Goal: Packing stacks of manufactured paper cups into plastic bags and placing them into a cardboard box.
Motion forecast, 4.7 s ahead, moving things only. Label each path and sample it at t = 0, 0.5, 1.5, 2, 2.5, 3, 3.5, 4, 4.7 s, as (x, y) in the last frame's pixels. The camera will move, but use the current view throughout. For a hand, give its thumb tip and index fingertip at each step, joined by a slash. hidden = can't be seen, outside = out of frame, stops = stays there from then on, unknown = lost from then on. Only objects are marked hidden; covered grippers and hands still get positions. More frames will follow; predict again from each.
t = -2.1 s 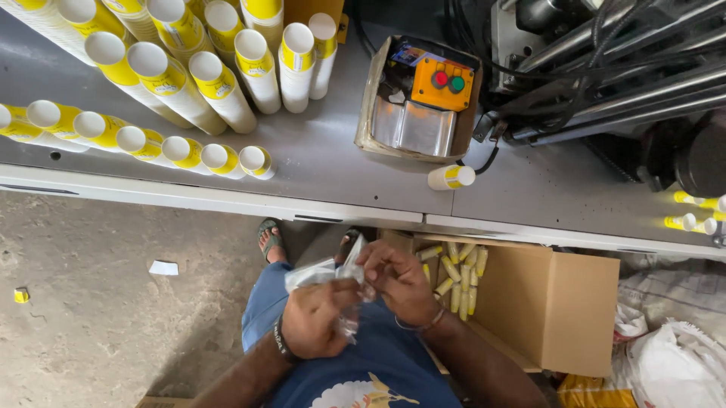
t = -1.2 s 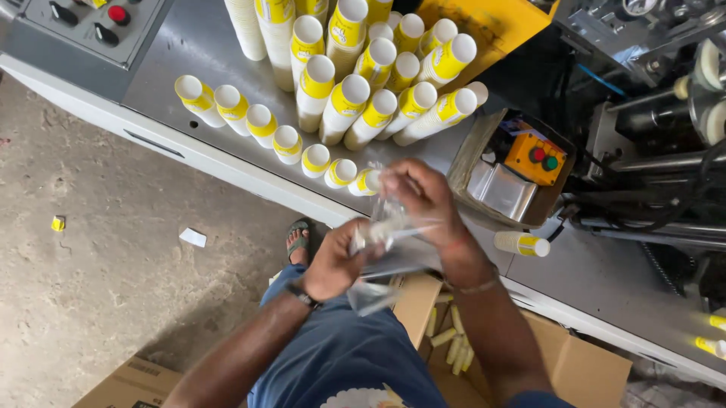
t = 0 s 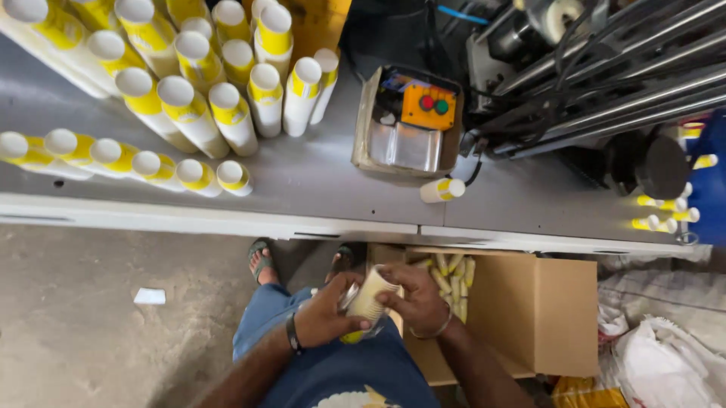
short stack of yellow-white paper cups: (234, 178) (234, 178) (234, 178) (234, 178) (234, 178) (327, 301) (363, 302) (395, 303) hidden
clear plastic bag: (363, 304) (362, 286) hidden hidden hidden hidden hidden hidden hidden
clear plastic bag: hidden hidden (317, 298) (283, 370) (277, 251) (322, 297) (308, 279) (395, 303) hidden
bundle of clear plastic bags: hidden hidden hidden hidden (254, 323) (240, 269) (260, 276) (282, 284) (291, 299)
left hand: (364, 317)/(359, 278) (365, 299)/(362, 257) (324, 325)/(310, 286) (290, 369)/(284, 354) (257, 276)/(258, 257) (293, 279)/(303, 274) (309, 280)/(309, 274) (301, 283)/(298, 284) (283, 290)/(290, 275)
right hand: (396, 285)/(395, 274) (387, 295)/(378, 269) (333, 303)/(338, 306) (314, 362)/(303, 350) (257, 201)/(261, 204) (307, 253)/(312, 256) (312, 295)/(307, 290) (413, 303)/(415, 300) (423, 253)/(415, 251)

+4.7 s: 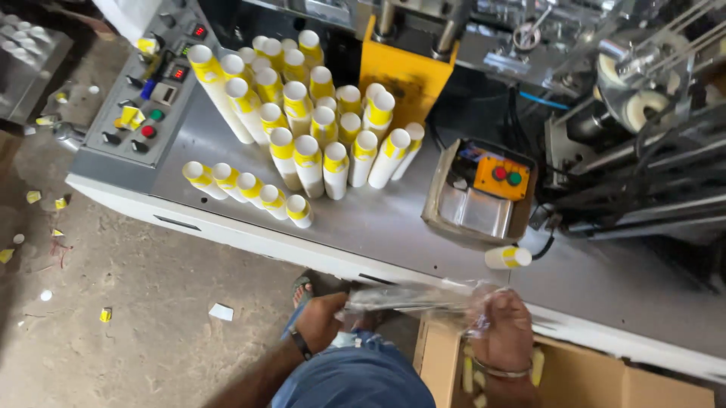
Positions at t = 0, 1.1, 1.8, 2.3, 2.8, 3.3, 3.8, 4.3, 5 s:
short stack of yellow-white paper cups: (299, 211) (299, 211) (302, 245) (327, 271) (363, 308) (559, 356) hidden hidden hidden
clear plastic bag: (420, 300) (238, 323) (294, 242) (326, 267) (369, 299) (559, 356) hidden hidden hidden
clear plastic bag: hidden hidden hidden hidden hidden hidden (479, 300) (388, 284) (257, 340)
bundle of clear plastic bags: (349, 331) hidden hidden hidden hidden (370, 319) hidden hidden hidden
left hand: (343, 320)/(351, 308) (273, 332)/(278, 328) (300, 247)/(299, 246) unknown
right hand: (480, 301)/(472, 299) (240, 313)/(240, 318) (311, 235)/(307, 230) unknown

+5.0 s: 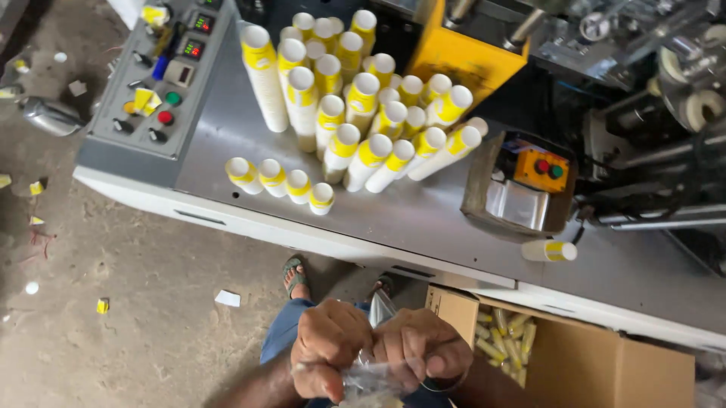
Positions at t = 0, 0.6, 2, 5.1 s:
short stack of yellow-white paper cups: (321, 198) (315, 228) (522, 355) hidden
clear plastic bag: (372, 383) (308, 233) (522, 355) hidden
left hand: (344, 377)/(335, 355) (319, 246)/(312, 231) (425, 314)/(427, 304) unknown
right hand: (429, 361)/(421, 369) (324, 213)/(320, 214) (508, 340)/(509, 346) unknown

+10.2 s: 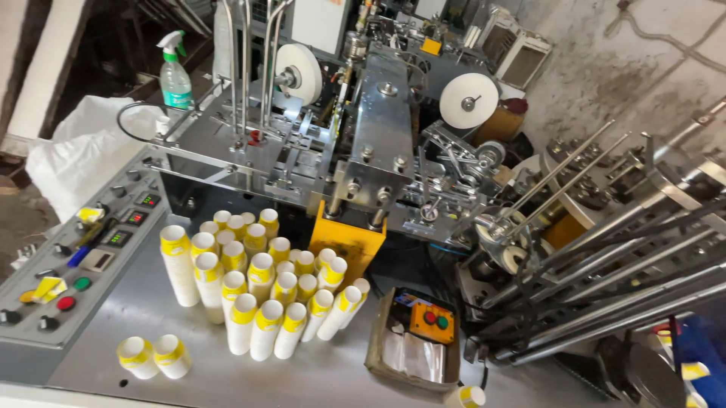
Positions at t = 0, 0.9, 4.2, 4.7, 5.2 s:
tall stack of yellow-white paper cups: (240, 324) (240, 324) (250, 327) (242, 407) (212, 340)

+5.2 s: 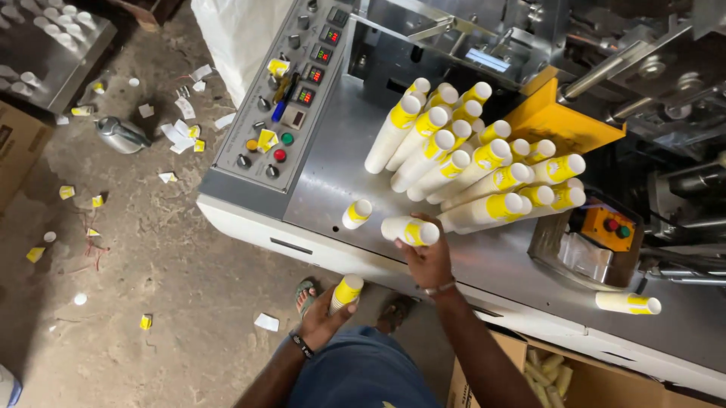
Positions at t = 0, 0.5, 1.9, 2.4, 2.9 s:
tall stack of yellow-white paper cups: (408, 231) (379, 224) stops
short stack of yellow-white paper cups: (344, 296) (353, 290) (410, 232) (394, 232) (394, 232)
tall stack of yellow-white paper cups: (391, 135) (391, 135) (391, 135) (357, 153) (416, 328)
left hand: (357, 308)/(354, 288) (352, 299)/(348, 278) (371, 178)/(358, 136) (369, 193)/(359, 173) (396, 367)/(399, 335)
right hand: (398, 246)/(411, 220) (370, 273)/(379, 250) (407, 249)/(424, 229) (422, 355)/(432, 347) (432, 275)/(442, 252)

